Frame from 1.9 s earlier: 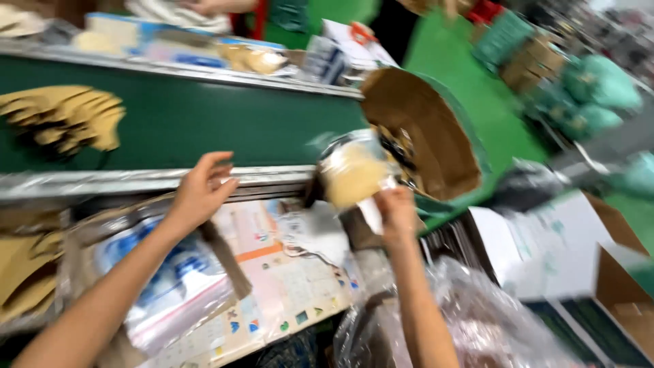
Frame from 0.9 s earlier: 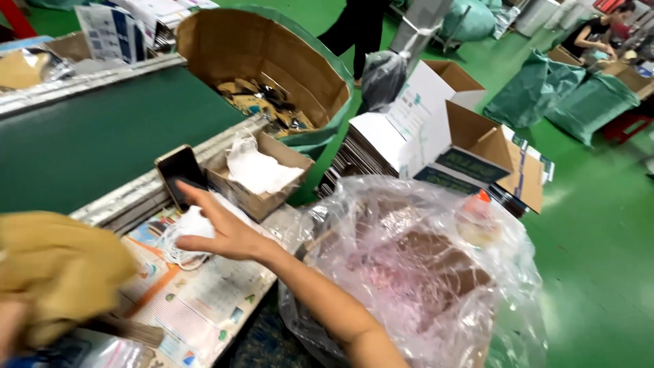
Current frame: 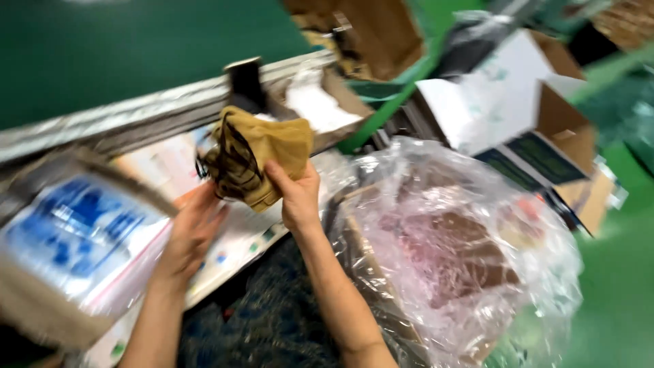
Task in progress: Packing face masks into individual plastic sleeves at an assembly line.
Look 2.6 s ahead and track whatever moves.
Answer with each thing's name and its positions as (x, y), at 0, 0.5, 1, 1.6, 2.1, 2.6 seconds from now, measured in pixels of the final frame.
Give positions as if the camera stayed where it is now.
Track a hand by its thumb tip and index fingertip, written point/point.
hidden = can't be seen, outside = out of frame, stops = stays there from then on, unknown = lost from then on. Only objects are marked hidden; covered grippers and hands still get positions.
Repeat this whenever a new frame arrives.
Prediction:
stack of tan masks with black loops: (255, 158) (230, 209) (236, 210) (236, 215) (252, 212) (251, 228)
left hand: (208, 224)/(212, 181) (241, 219)/(203, 182) (253, 226)/(185, 177) (243, 247)/(187, 205) (242, 230)/(215, 195) (256, 237)/(243, 200)
right hand: (266, 162)/(272, 142) (248, 206)/(252, 174) (250, 216)/(252, 182) (264, 216)/(262, 201) (275, 219)/(274, 208) (258, 223)/(257, 192)

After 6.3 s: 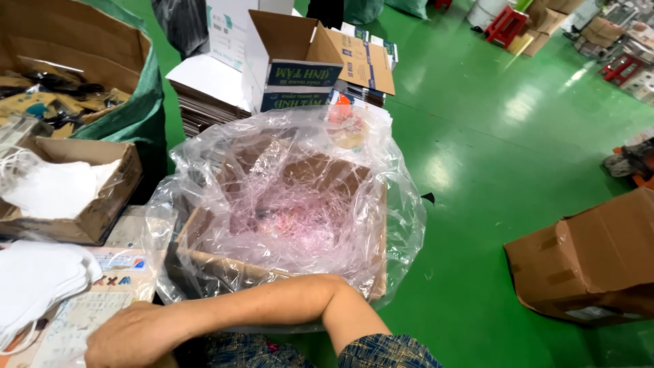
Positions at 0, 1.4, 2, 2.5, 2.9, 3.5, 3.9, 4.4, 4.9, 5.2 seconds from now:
stack of tan masks with black loops: hidden (158, 349) (93, 339) (74, 335) (88, 334) (113, 329) (113, 355) outside outside hidden
clear plastic sleeve: hidden (149, 341) (80, 336) (57, 335) (76, 329) (104, 327) (103, 352) outside outside hidden
left hand: (46, 326)/(33, 307) (139, 317)/(103, 280) (42, 343)/outside (18, 347)/outside (38, 337)/outside (78, 326)/(34, 292) outside/(21, 344) outside outside outside
right hand: outside/(121, 364) (95, 292)/(80, 287) (297, 166)/(288, 155) (248, 193)/(240, 187) (282, 163)/(269, 153) (219, 217)/(200, 187) (142, 280)/(117, 277) outside/(8, 300) outside outside

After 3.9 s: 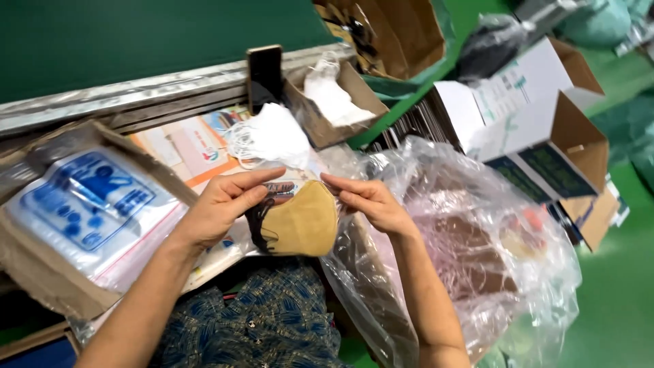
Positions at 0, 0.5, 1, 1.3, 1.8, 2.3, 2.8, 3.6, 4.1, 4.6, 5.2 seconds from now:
stack of tan masks with black loops: (296, 220) (236, 184) outside hidden hidden hidden hidden hidden hidden hidden hidden
clear plastic sleeve: (294, 213) (228, 180) outside hidden hidden hidden hidden hidden hidden hidden hidden
stack of tan masks with black loops: hidden outside outside outside (334, 212) (215, 218) (237, 253) (243, 222) (241, 212) (247, 235) (256, 240)
clear plastic sleeve: hidden hidden hidden hidden hidden hidden hidden (96, 218) (187, 220) (251, 199) (264, 210)
left hand: (267, 193)/(281, 168) (185, 136)/(183, 143) outside (6, 49)/outside (158, 196)/(161, 165) (232, 230)/(221, 212) (240, 249)/(248, 219) (123, 202)/(121, 199) (183, 209)/(182, 205) (244, 236)/(246, 207) (271, 237)/(273, 211)
right hand: (341, 196)/(327, 179) (284, 132)/(290, 140) (300, 77)/(309, 55) (260, 110)/(260, 86) (289, 173)/(284, 145) (251, 212)/(283, 159) (237, 239)/(235, 204) (249, 229)/(251, 212) (244, 218)/(244, 204) (269, 214)/(272, 201) (273, 234)/(277, 220)

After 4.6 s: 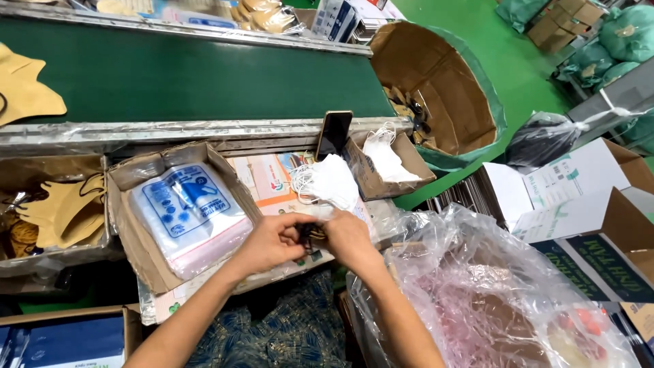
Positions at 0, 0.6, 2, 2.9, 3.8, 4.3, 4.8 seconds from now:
stack of tan masks with black loops: (313, 234) (312, 249) (315, 273) (332, 266) (327, 265) (415, 72) hidden
clear plastic sleeve: (311, 223) (318, 237) (316, 263) (329, 257) (323, 259) (417, 71) hidden
stack of tan masks with black loops: (25, 89) (25, 89) (25, 89) (25, 89) (25, 89) (25, 89) (135, 81)
left hand: (300, 249)/(306, 227) (319, 259)/(325, 239) (321, 247)/(325, 211) (329, 249)/(333, 219) (295, 214)/(291, 218) (175, 98)/(124, 28) (136, 84)/(130, 77)
right hand: (321, 240)/(326, 230) (319, 261)/(325, 250) (332, 224)/(332, 210) (472, 315)/(480, 297) (375, 238)/(376, 243) (408, 125)/(432, 116) (348, 171)/(351, 159)

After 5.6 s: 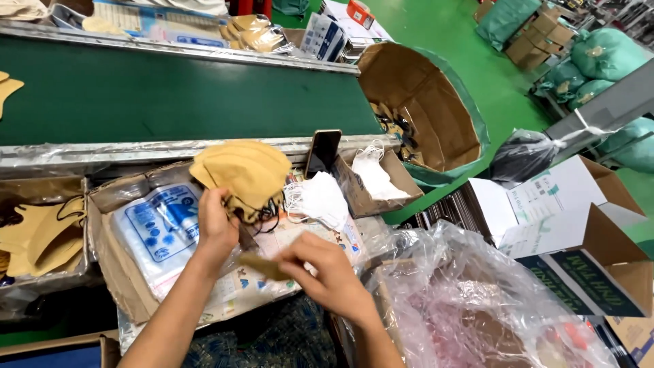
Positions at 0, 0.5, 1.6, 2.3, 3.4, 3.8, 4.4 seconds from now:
stack of tan masks with black loops: (242, 177) (277, 247) (286, 232) (289, 264) (283, 259) (296, 242) (308, 251)
clear plastic sleeve: hidden hidden hidden hidden (191, 208) (256, 229) (293, 249)
left hand: (223, 191)/(230, 188) (252, 235)/(275, 230) (284, 250)/(282, 233) (285, 282)/(280, 228) (216, 214)/(214, 211) (269, 250)/(264, 215) (295, 269)/(301, 221)
right hand: (283, 263)/(281, 253) (302, 236)/(310, 221) (308, 246)/(344, 208) (286, 264)/(287, 240) (277, 278)/(281, 261) (293, 255)/(296, 240) (319, 272)/(326, 257)

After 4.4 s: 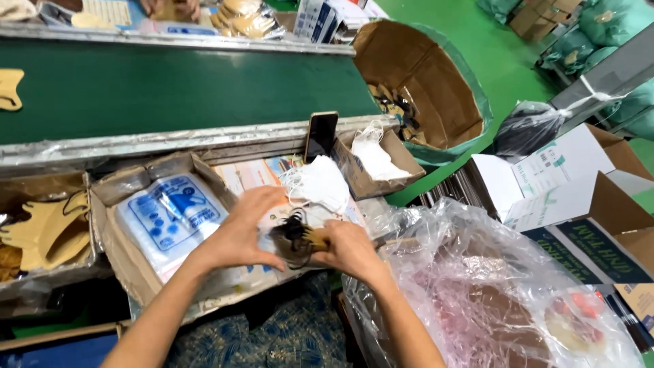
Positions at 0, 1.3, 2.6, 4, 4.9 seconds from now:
stack of tan masks with black loops: (300, 237) (315, 266) (328, 267) hidden hidden
clear plastic sleeve: (286, 235) (314, 255) (325, 260) hidden hidden
stack of tan masks with black loops: (9, 89) hidden hidden (99, 73) (305, 208)
left hand: (287, 255)/(291, 207) (312, 254)/(315, 212) (303, 237)/(320, 226) (123, 95)/(112, 78) (293, 266)/(285, 226)
right hand: (314, 257)/(321, 242) (328, 223)/(327, 211) (368, 250)/(355, 237) (320, 172)/(320, 160) (329, 217)/(332, 205)

